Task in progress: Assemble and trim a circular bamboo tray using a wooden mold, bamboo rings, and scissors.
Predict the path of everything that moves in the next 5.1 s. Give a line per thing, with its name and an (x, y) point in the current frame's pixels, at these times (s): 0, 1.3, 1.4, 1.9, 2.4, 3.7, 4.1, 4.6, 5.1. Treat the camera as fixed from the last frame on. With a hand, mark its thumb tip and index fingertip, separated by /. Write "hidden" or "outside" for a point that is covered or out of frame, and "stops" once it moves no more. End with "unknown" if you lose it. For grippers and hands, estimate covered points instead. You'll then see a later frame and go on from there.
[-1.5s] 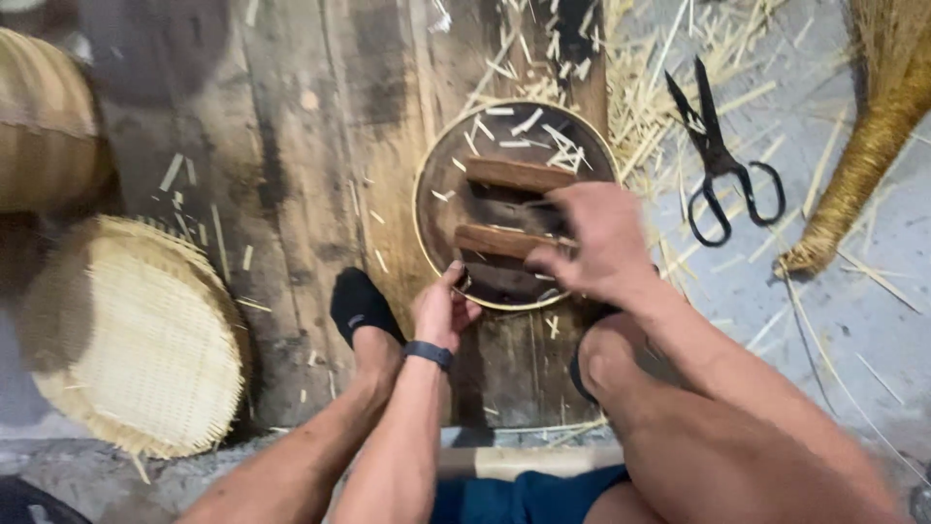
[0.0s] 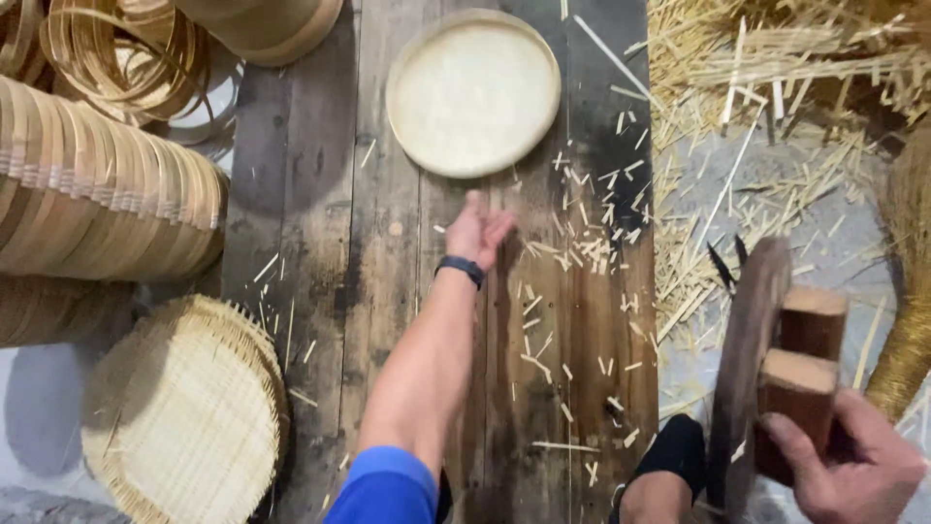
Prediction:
round dark wooden mold: (767, 376) (524, 318) (524, 318) (524, 318) hidden hidden hidden hidden hidden
rimmed bamboo tray: (474, 93) hidden hidden hidden hidden (595, 33) stops
round woven bamboo mat: (180, 416) (169, 361) (169, 331) (299, 229) (583, 317) (557, 293) stops
left hand: (481, 203)/(490, 207) (241, 362)/(237, 361) (223, 340)/(222, 334) (294, 251)/(303, 251) (488, 278)/(465, 261) (551, 367)/(530, 296) (565, 387)/(572, 314) unknown
right hand: (770, 410)/(796, 386) (643, 375)/(635, 384) (639, 374)/(633, 385) (650, 344)/(656, 329) (650, 373)/(656, 355) (835, 433)/(854, 425) outside unknown

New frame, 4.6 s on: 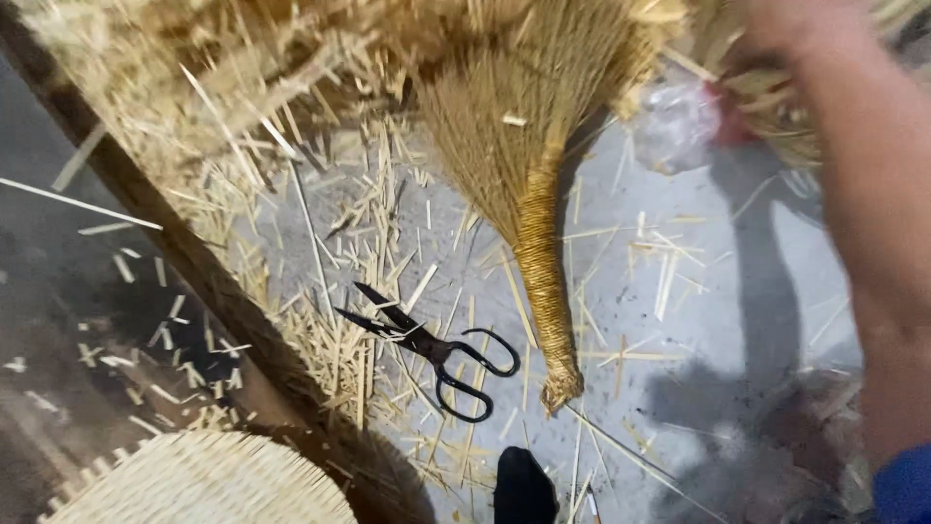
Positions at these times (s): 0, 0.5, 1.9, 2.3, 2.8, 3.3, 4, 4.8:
bundle of bamboo rings: (868, 203) (778, 113) (835, 441) (905, 481) outside stops
single bamboo ring: hidden hidden hidden hidden (896, 469) (886, 409) outside outside

